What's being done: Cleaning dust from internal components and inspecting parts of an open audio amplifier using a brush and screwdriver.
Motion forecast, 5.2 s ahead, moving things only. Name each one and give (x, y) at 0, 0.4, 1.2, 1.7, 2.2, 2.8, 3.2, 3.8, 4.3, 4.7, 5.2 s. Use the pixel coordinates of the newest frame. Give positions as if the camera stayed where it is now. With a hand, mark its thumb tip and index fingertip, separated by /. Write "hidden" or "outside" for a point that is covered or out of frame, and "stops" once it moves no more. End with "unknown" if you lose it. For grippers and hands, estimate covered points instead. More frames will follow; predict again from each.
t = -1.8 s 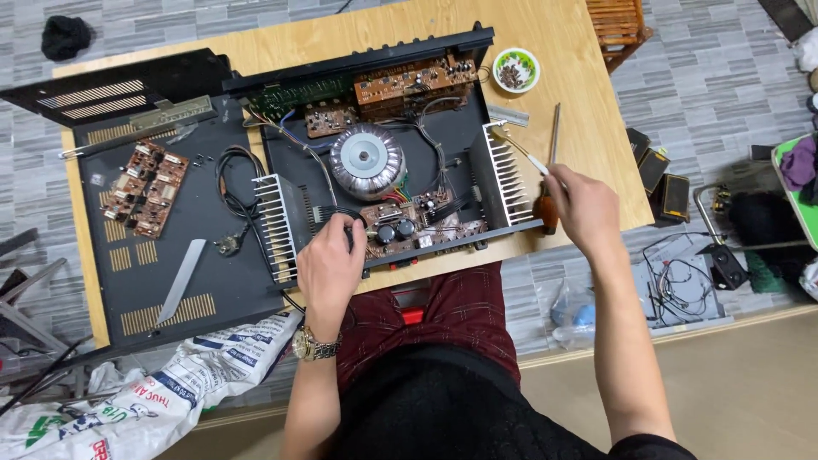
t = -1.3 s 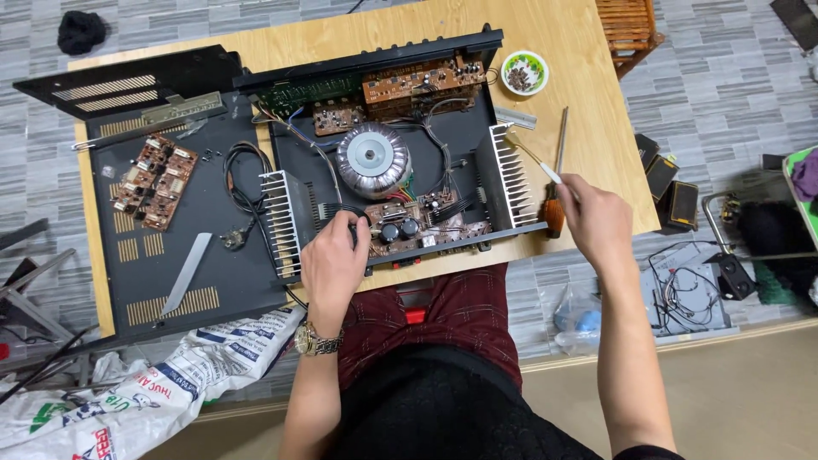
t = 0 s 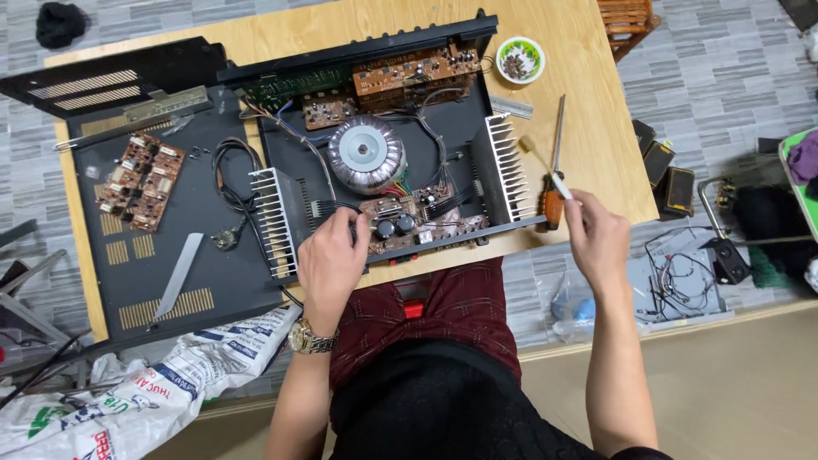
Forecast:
small white-handled brush: (556, 180) (537, 190) (567, 185) (550, 205) (641, 196) (663, 152) (664, 154) (665, 170) (669, 164) (572, 161) (566, 166)
left hand: (361, 217)/(357, 226) (363, 219)/(356, 229) (363, 219)/(357, 227) (363, 220)/(356, 227) (359, 230)/(358, 233) (37, 340)/(47, 342) (94, 314)/(84, 309) (109, 296)/(113, 293) (113, 281)/(118, 276) (330, 225)/(333, 217) (360, 220)/(352, 213)
right hand: (570, 203)/(564, 197) (552, 210)/(549, 204) (586, 205)/(585, 214) (566, 224)/(563, 233) (617, 206)/(623, 222) (643, 166)/(648, 184) (644, 169)/(647, 185) (645, 183)/(650, 199) (660, 178)/(657, 195) (585, 177)/(578, 177) (579, 174)/(582, 202)

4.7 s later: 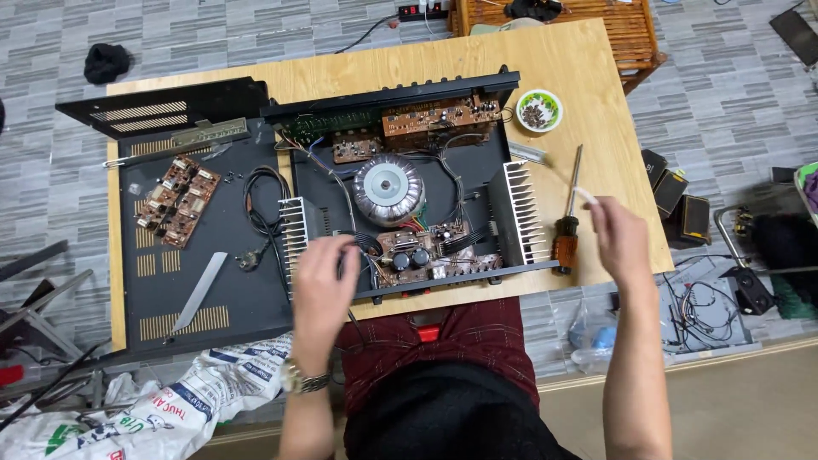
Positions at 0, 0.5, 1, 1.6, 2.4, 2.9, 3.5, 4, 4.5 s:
small white-handled brush: (582, 193) (576, 197) (571, 205) (581, 209) (604, 215) (587, 233) (610, 213) (584, 197) (582, 191)
left hand: (352, 250)/(356, 242) (381, 246)/(373, 240) (379, 246)/(373, 239) (379, 245)/(373, 240) (378, 247)/(373, 240) (376, 249)/(372, 241) (377, 247)/(372, 240) stops
right hand: (594, 208)/(588, 208) (589, 205)/(593, 231) (582, 209)/(591, 225) (600, 215)/(595, 232) (624, 229)/(617, 237) (596, 242)/(606, 246) (661, 229)/(636, 226) (636, 172)/(621, 184) (640, 173)/(621, 190)

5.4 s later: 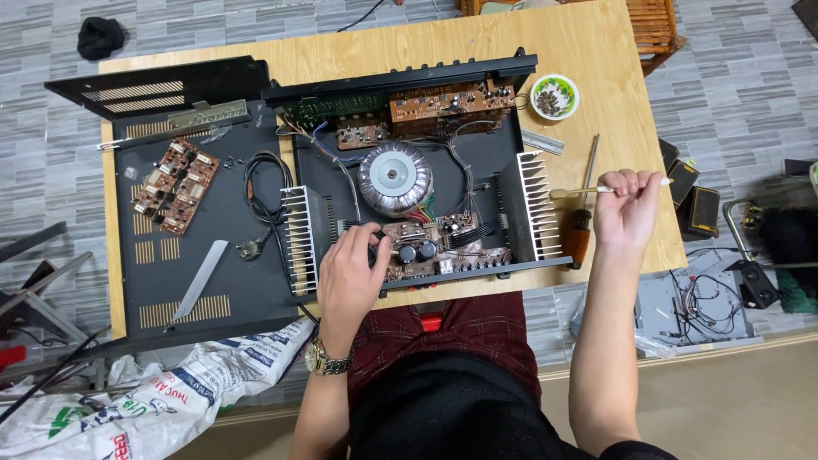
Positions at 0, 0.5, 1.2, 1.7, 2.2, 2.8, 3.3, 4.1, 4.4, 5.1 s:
small white-handled brush: (606, 189) (619, 191) (633, 199) (604, 213) (584, 207) (612, 205) (618, 203) (597, 208) (634, 215) (602, 221)
right hand: (663, 173)/(646, 188) (675, 180)/(658, 195) (686, 190)/(674, 200) (657, 192)/(630, 201) (631, 188)/(608, 200) (660, 192)/(637, 199) (674, 194)/(644, 198) (651, 196)/(623, 203) (692, 213)/(664, 220) (651, 215)/(626, 215)

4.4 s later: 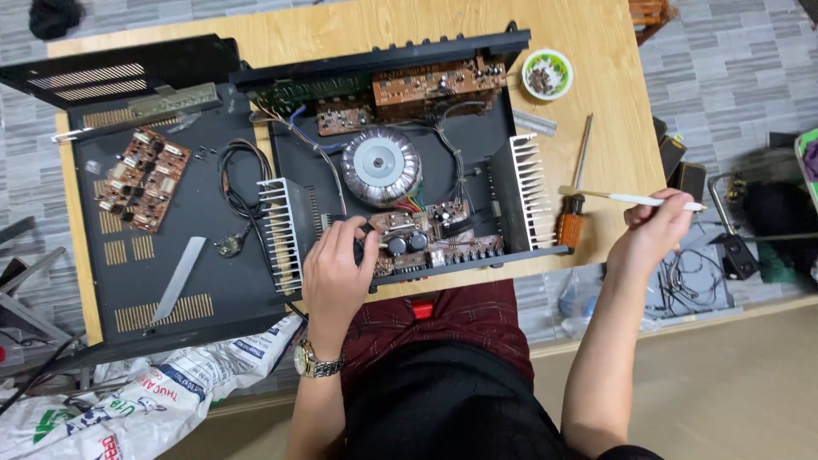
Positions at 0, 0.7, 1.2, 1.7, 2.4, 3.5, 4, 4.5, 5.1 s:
small white-handled brush: (629, 198) (595, 205) (640, 229) (590, 216) (605, 190) (636, 207) (630, 213) (626, 215) (638, 217)
right hand: (688, 195)/(659, 203) (646, 199)/(621, 198) (700, 218)/(673, 217) (640, 190)/(620, 197) (658, 172)/(647, 168) (674, 183)/(674, 192) (671, 191)/(664, 200) (679, 188)/(661, 199) (697, 195)/(680, 195)

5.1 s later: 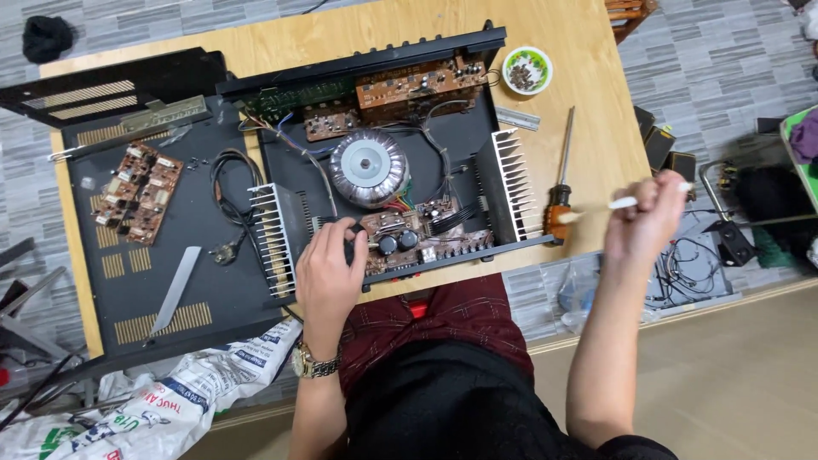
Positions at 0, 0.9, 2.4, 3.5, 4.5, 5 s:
small white-handled brush: (624, 203) (615, 197) (611, 183) (579, 168) (582, 149) (602, 183)
right hand: (679, 178)/(662, 179) (673, 179)/(655, 178) (671, 168)/(656, 164) (629, 155)/(618, 153) (629, 154)/(615, 154) (651, 192)/(637, 187)

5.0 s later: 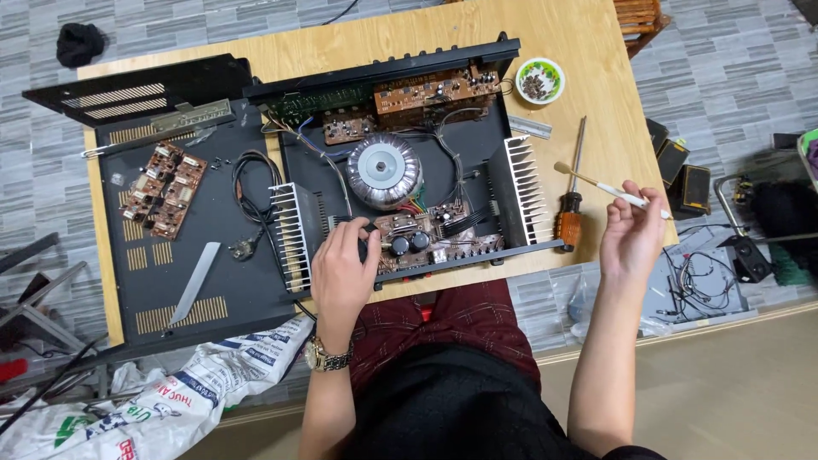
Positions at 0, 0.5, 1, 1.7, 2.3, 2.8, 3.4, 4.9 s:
small white-handled brush: (611, 190) (584, 201) (519, 185) (536, 213) (542, 225) (539, 226) (520, 220) (533, 227)
right hand: (660, 200)/(646, 195) (670, 201)/(625, 196) (531, 190)/(520, 188) (563, 200)/(543, 214) (570, 216)/(547, 221) (566, 201)/(547, 216) (540, 190)/(530, 207) (560, 197)/(539, 212)

